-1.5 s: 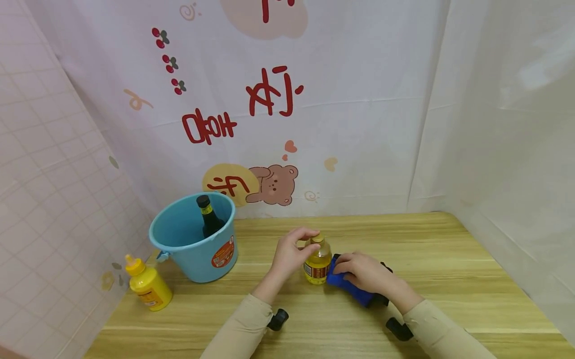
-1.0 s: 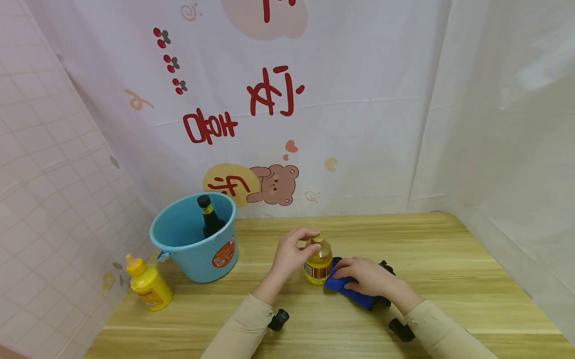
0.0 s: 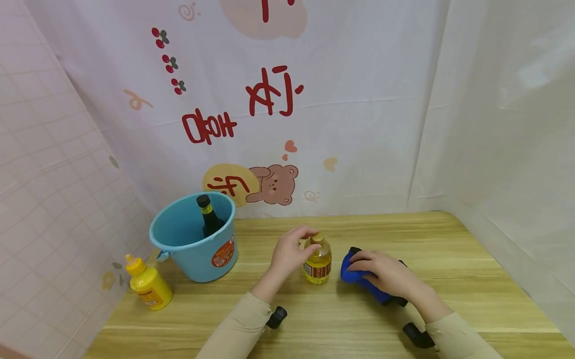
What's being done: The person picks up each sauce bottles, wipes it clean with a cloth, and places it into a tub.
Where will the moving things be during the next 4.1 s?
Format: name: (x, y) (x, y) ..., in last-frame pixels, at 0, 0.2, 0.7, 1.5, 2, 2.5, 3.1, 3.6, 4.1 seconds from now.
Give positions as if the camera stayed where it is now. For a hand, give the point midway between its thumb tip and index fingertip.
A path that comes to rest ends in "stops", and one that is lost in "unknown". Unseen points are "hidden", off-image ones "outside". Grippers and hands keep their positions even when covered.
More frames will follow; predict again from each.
clear bottle of yellow oil: (317, 262) (317, 263) (318, 261) (303, 254) (272, 224) (228, 197) (189, 205) (186, 211) (184, 219)
blue cleaning cloth: (367, 278) (371, 274) (374, 271) (378, 272) (380, 273) (379, 264) (379, 265) stops
left hand: (321, 240) (322, 238) (325, 241) (307, 234) (272, 203) (219, 169) (181, 177) (181, 189) (179, 199)
right hand: (357, 276) (361, 272) (365, 268) (369, 267) (372, 267) (372, 259) (372, 261) (374, 264) (372, 266)

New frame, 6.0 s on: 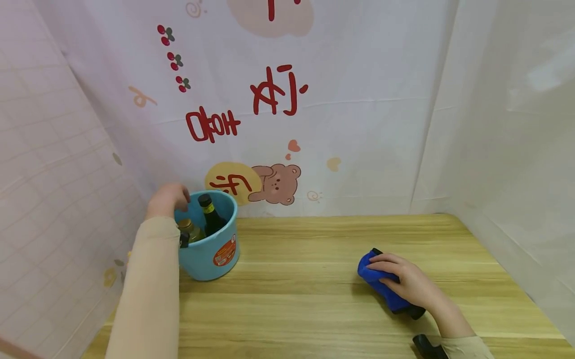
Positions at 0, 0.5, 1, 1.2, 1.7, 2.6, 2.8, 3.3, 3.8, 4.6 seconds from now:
yellow mustard squeeze bottle: (159, 286) (159, 286) (159, 286) (159, 286) (159, 286) (155, 282) (155, 282) (154, 282) (160, 286) (203, 278)
left hand: (186, 206) (194, 200) (189, 201) (182, 202) (144, 217) (135, 260) (137, 263) (138, 264) (141, 266) (188, 262)

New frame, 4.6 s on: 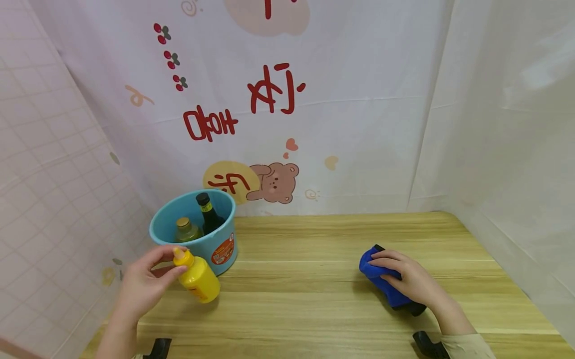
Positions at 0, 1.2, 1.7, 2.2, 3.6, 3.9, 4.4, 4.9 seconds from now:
yellow mustard squeeze bottle: (198, 277) (294, 265) (311, 262) (317, 259) stops
blue cleaning cloth: (386, 277) (378, 274) (363, 264) (356, 260) (346, 264) (348, 267) (349, 273) (349, 279)
left hand: (185, 261) (295, 249) (314, 244) (321, 242) stops
right hand: (379, 273) (370, 270) (357, 260) (349, 254) (336, 260) (338, 263) (339, 271) (338, 278)

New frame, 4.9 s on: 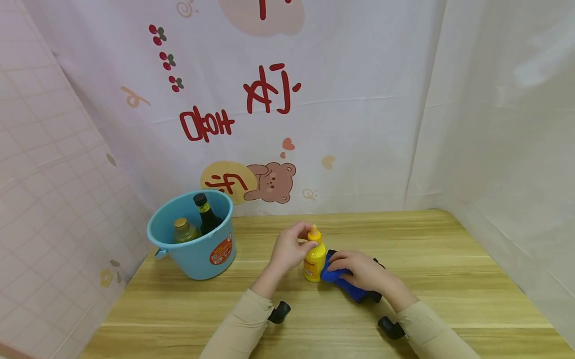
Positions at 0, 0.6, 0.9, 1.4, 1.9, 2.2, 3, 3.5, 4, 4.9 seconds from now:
blue cleaning cloth: (347, 277) (347, 280) (353, 262) (343, 252) (344, 258) (346, 262) (346, 275) (345, 281) (350, 274) (345, 245)
right hand: (336, 276) (337, 277) (343, 260) (333, 249) (333, 255) (335, 259) (335, 273) (334, 279) (339, 273) (337, 241)

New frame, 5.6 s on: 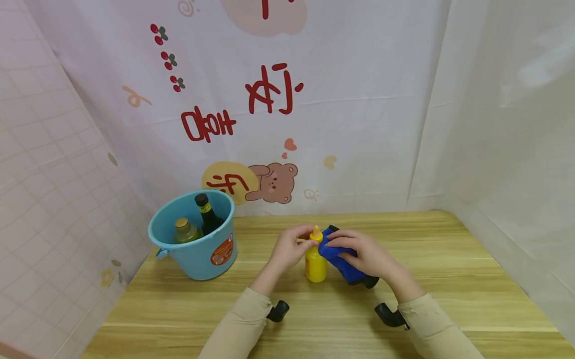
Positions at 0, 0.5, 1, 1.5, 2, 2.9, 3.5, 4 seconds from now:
blue cleaning cloth: (345, 256) (346, 260) (349, 265) (348, 275) (347, 283) (344, 256) (349, 266) (348, 274)
right hand: (334, 253) (335, 257) (339, 261) (337, 272) (336, 282) (334, 253) (338, 263) (337, 272)

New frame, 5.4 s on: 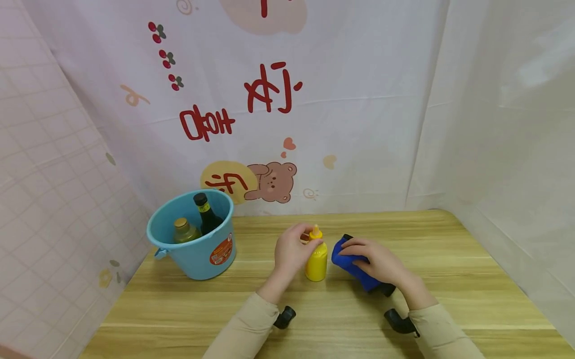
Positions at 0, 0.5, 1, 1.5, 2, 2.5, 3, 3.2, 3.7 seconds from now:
blue cleaning cloth: (358, 266) (351, 249) (344, 250) (345, 259) (348, 268) (347, 279) (351, 269) (351, 254) (343, 258)
right hand: (348, 261) (342, 245) (334, 247) (335, 257) (337, 265) (335, 277) (341, 266) (341, 250) (332, 256)

